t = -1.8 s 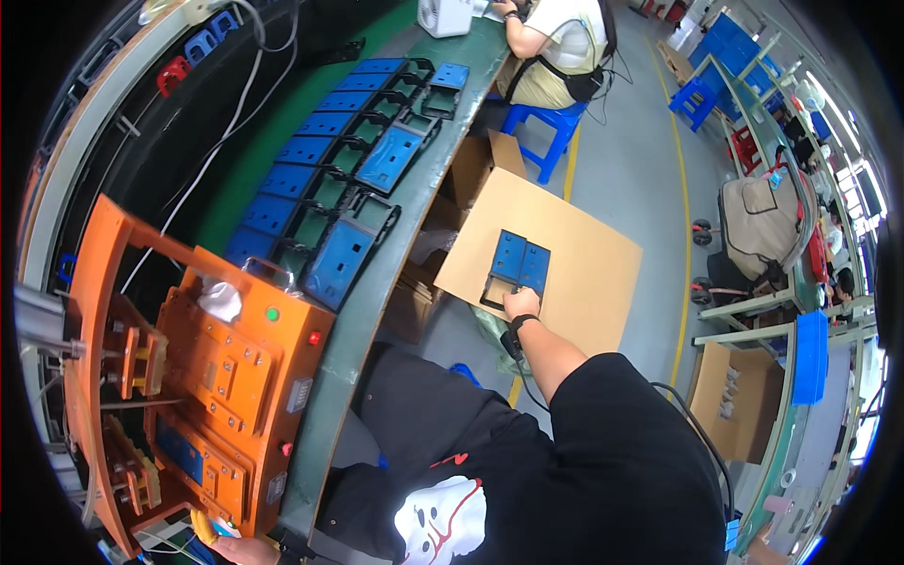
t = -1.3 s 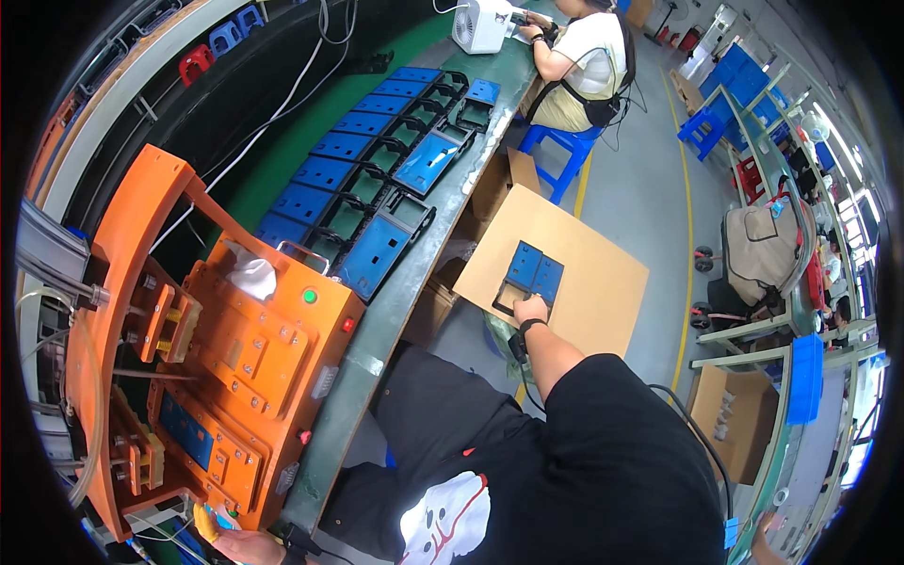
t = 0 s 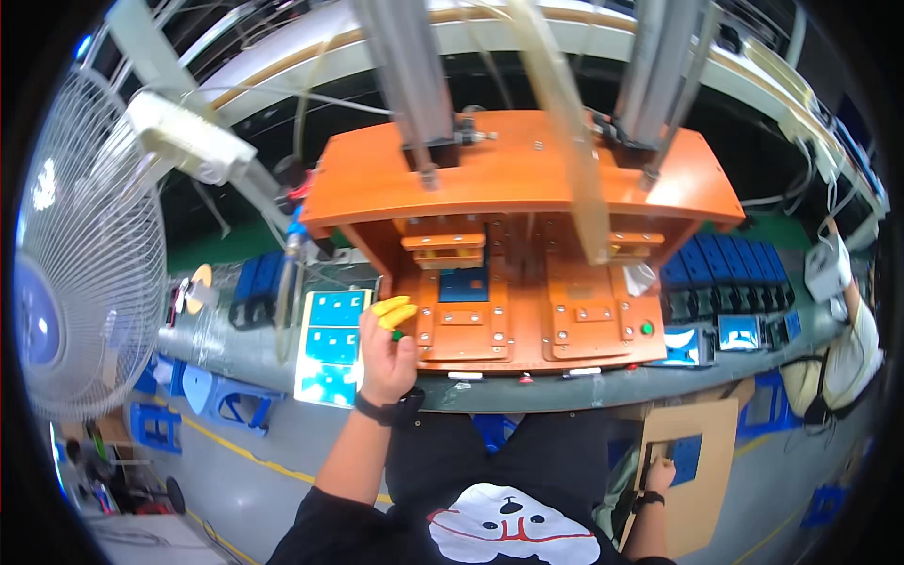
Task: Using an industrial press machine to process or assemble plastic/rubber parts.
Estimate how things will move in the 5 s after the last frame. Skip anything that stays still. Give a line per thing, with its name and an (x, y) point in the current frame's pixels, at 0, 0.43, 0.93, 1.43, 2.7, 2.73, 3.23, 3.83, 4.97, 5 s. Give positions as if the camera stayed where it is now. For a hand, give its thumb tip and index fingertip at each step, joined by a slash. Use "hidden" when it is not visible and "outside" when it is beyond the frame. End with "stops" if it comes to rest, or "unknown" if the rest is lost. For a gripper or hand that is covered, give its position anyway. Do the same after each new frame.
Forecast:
black plastic frame with blue panel: hidden hidden (727, 219) (711, 212) (458, 303) (455, 296) (456, 289) (458, 305) stops
blue adhesive film: (329, 383) (329, 383) (329, 383) (329, 383) (329, 383) (329, 383) (329, 383) (331, 379) (351, 415) (364, 418)
left hand: (411, 333)/(411, 311) (391, 322)/(395, 293) (381, 331)/(385, 305) (391, 340)/(386, 309) (362, 400)/(348, 386) (366, 401)/(350, 387) (374, 406)/(360, 389) (352, 389)/(342, 375) (314, 405)/(310, 381) (326, 405)/(323, 381)
right hand: (659, 457)/(655, 464) (709, 386)/(708, 381) (734, 249)/(737, 234) (725, 229)/(724, 230) (486, 370)/(460, 356) (479, 359)/(454, 344) (458, 350)/(463, 299) (385, 421)/(377, 371) (458, 386)/(460, 366) (465, 377)/(467, 356)

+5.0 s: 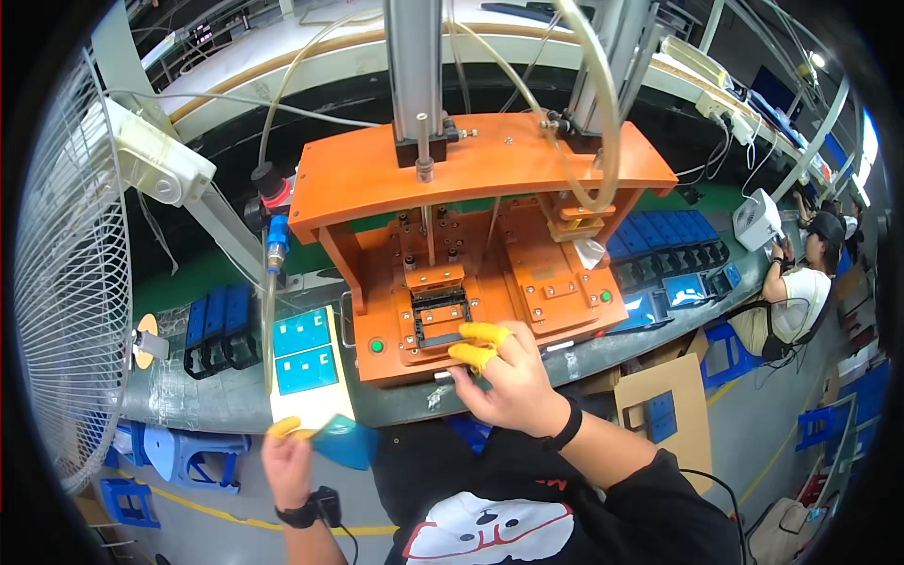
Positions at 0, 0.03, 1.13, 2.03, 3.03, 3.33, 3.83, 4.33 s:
black plastic frame with blue panel: (439, 308) (439, 308) (670, 359) (697, 463) (657, 467) (654, 450) (654, 449) (660, 441)
blue adhesive film: (343, 442) (359, 442) (408, 262) (402, 257) (432, 272) stops
left hand: (300, 441)/(290, 417) (314, 439)/(305, 413) (379, 235)/(380, 210) (371, 267)/(354, 236) (319, 301)/(310, 286) (315, 302)/(313, 288) (337, 313)/(328, 291) (352, 336)/(344, 307)
right hand: (456, 381)/(456, 359) (459, 371)/(460, 348) (720, 395)/(709, 393) (693, 483)/(686, 480) (635, 482)/(636, 485) (630, 468)/(632, 470) (627, 466)/(632, 470) (651, 454)/(659, 460)

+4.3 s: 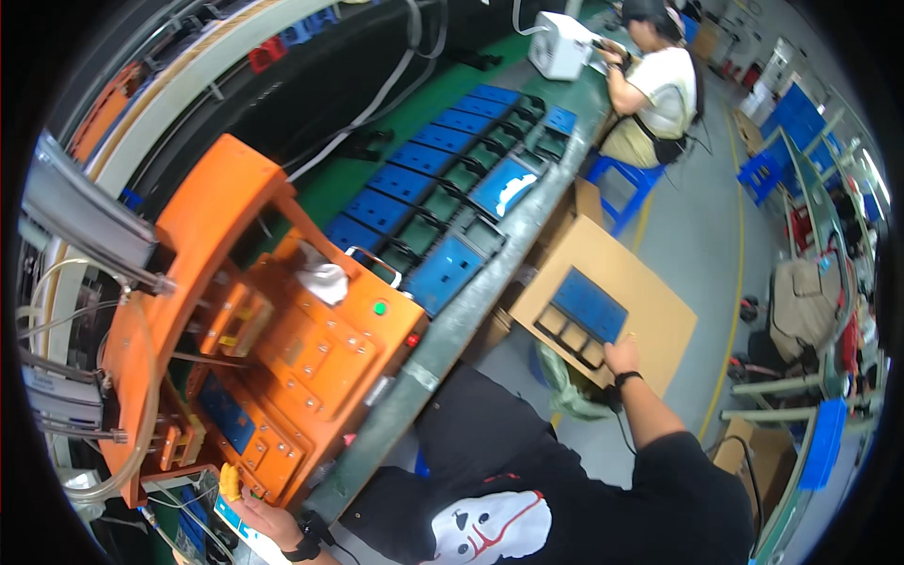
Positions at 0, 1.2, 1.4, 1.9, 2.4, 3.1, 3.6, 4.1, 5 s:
black plastic frame with blue panel: hidden (419, 186) (480, 272) (237, 470) (223, 441) (243, 456) (243, 456) (243, 456) (600, 276)
blue adhesive film: hidden (246, 532) (246, 532) (256, 524) (253, 524) (241, 535) outside (314, 560) (230, 401)
left hand: (243, 495)/(225, 473) (254, 501)/(240, 483) (255, 515)/(243, 508) (288, 508)/(268, 509) (258, 520)/(249, 518) (240, 542)/(240, 535) outside (294, 546)/(273, 527) (196, 399)/(182, 386)
right hand: (607, 343)/(621, 340) (453, 187)/(445, 180) (572, 253)/(550, 237) (301, 479)/(281, 487) (285, 487)/(245, 450) (321, 563)/(297, 543) (332, 558)/(308, 547) (290, 488)/(270, 475) (651, 311)/(642, 306)

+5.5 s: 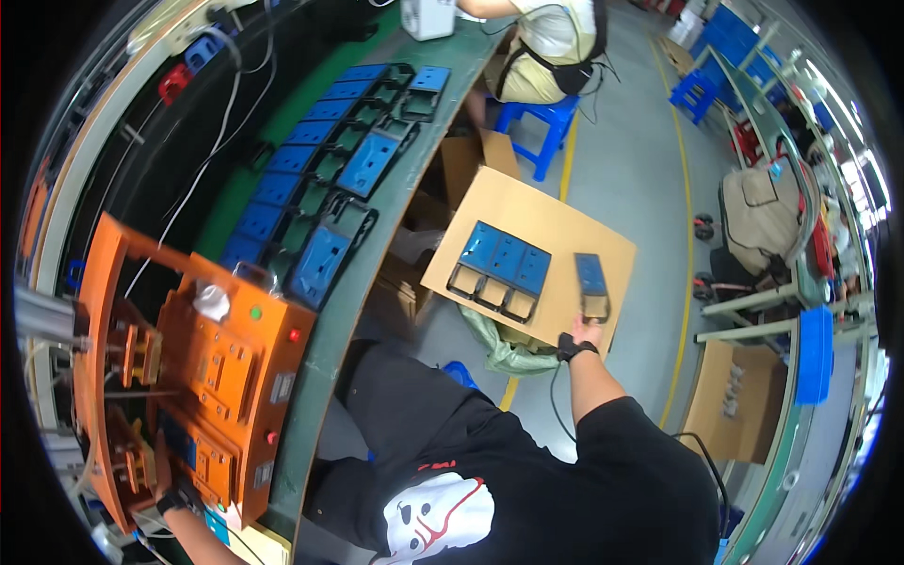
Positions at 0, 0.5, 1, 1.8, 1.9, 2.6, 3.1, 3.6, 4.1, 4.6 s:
black plastic frame with blue panel: (592, 284) (567, 294) (554, 290) (543, 300) stops
black plastic frame with blue panel: hidden hidden hidden hidden hidden (227, 465) (182, 458) (196, 461) stops
blue adhesive film: (214, 525) (214, 525) (214, 525) (214, 525) (214, 525) (214, 525) (213, 527) (249, 556) (258, 548) (280, 540)
pale yellow backing sheet: (243, 539) (243, 539) (243, 539) (243, 539) (243, 539) (243, 539) (231, 542) outside (277, 554) (300, 507)
left hand: (158, 430)/(150, 422) (167, 469)/(162, 465) (186, 495)/(181, 484) (225, 509)/(209, 497) (223, 508)/(206, 495) (284, 531)/(265, 535) (259, 556)/(257, 554) outside (320, 558)/(297, 555) (277, 564)/(268, 557)
right hand: (597, 318)/(589, 314) (575, 319)/(582, 320) (557, 310)/(568, 316) (231, 214)/(226, 206) (222, 207)/(217, 201) (296, 486)/(272, 473) (227, 485)/(200, 472) (266, 547)/(230, 529) (282, 540)/(283, 535) (315, 486)/(312, 484)

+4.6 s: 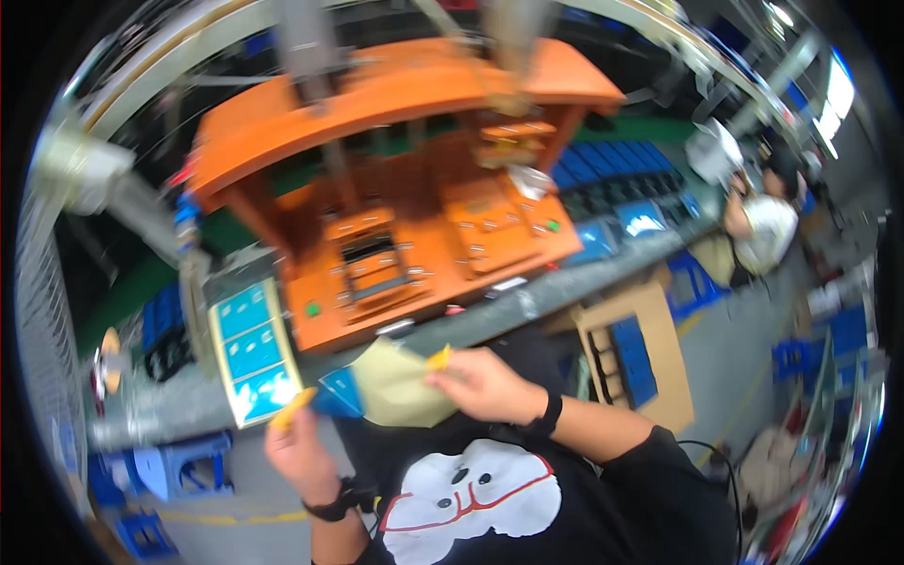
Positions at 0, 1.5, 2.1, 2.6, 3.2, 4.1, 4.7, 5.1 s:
black plastic frame with blue panel: (371, 258) (368, 229) (652, 319) (668, 426) (639, 422) (644, 409) stops
blue adhesive film: (336, 394) hidden (351, 230) (338, 214) (360, 223) stops
left hand: (298, 413)/(295, 397) (338, 378)/(337, 362) (313, 203)/(311, 190) (291, 198)/(289, 185) (277, 214)/(267, 202) (285, 321)/(262, 286) (330, 314)/(291, 281) (256, 332)/(272, 279)
right hand: (440, 379)/(433, 375) (390, 304)/(388, 288) (685, 361)/(678, 355) (656, 448)/(654, 441) (625, 445)/(627, 456) (661, 329)/(669, 315) (518, 140)/(513, 131) (669, 185)/(666, 178)

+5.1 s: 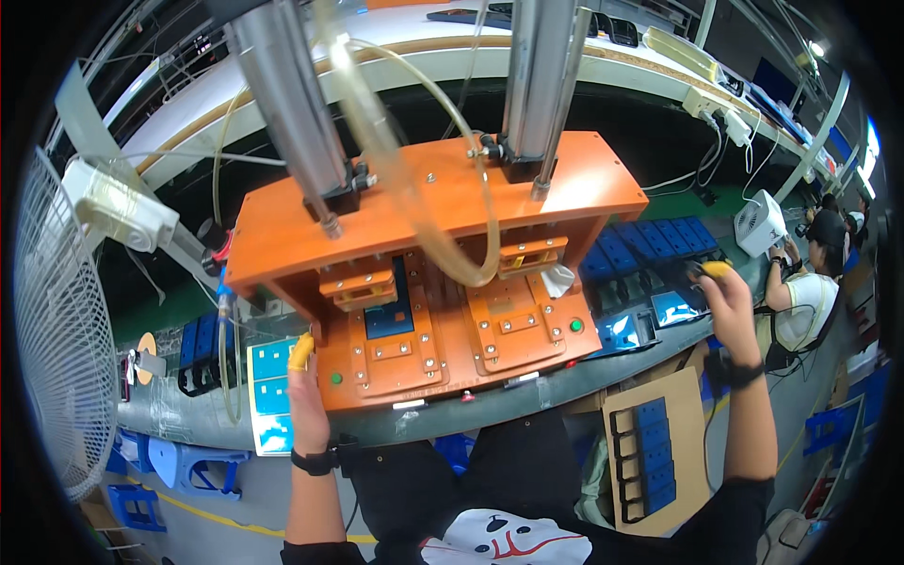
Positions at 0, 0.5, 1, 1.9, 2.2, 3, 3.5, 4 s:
black plastic frame with blue panel: (681, 277) (431, 371) (387, 323) (398, 341) (398, 341) (385, 325) (612, 406) (686, 385)
blue adhesive film: (275, 432) (275, 432) (275, 432) (245, 427) (196, 446) (288, 381) (379, 319) (373, 291)
left hand: (283, 388)/(304, 341) (316, 447)/(297, 431) (323, 447)/(305, 434) (226, 432)/(228, 429) (188, 452)/(190, 448) (338, 424)/(339, 397) (349, 282)/(349, 265) (339, 265)/(327, 247)
right hand: (702, 281)/(700, 273) (479, 449)/(454, 431) (393, 390)/(392, 342) (328, 476)/(323, 450) (331, 481)/(318, 454) (404, 379)/(400, 367) (683, 427)/(670, 418) (701, 440)/(696, 431)

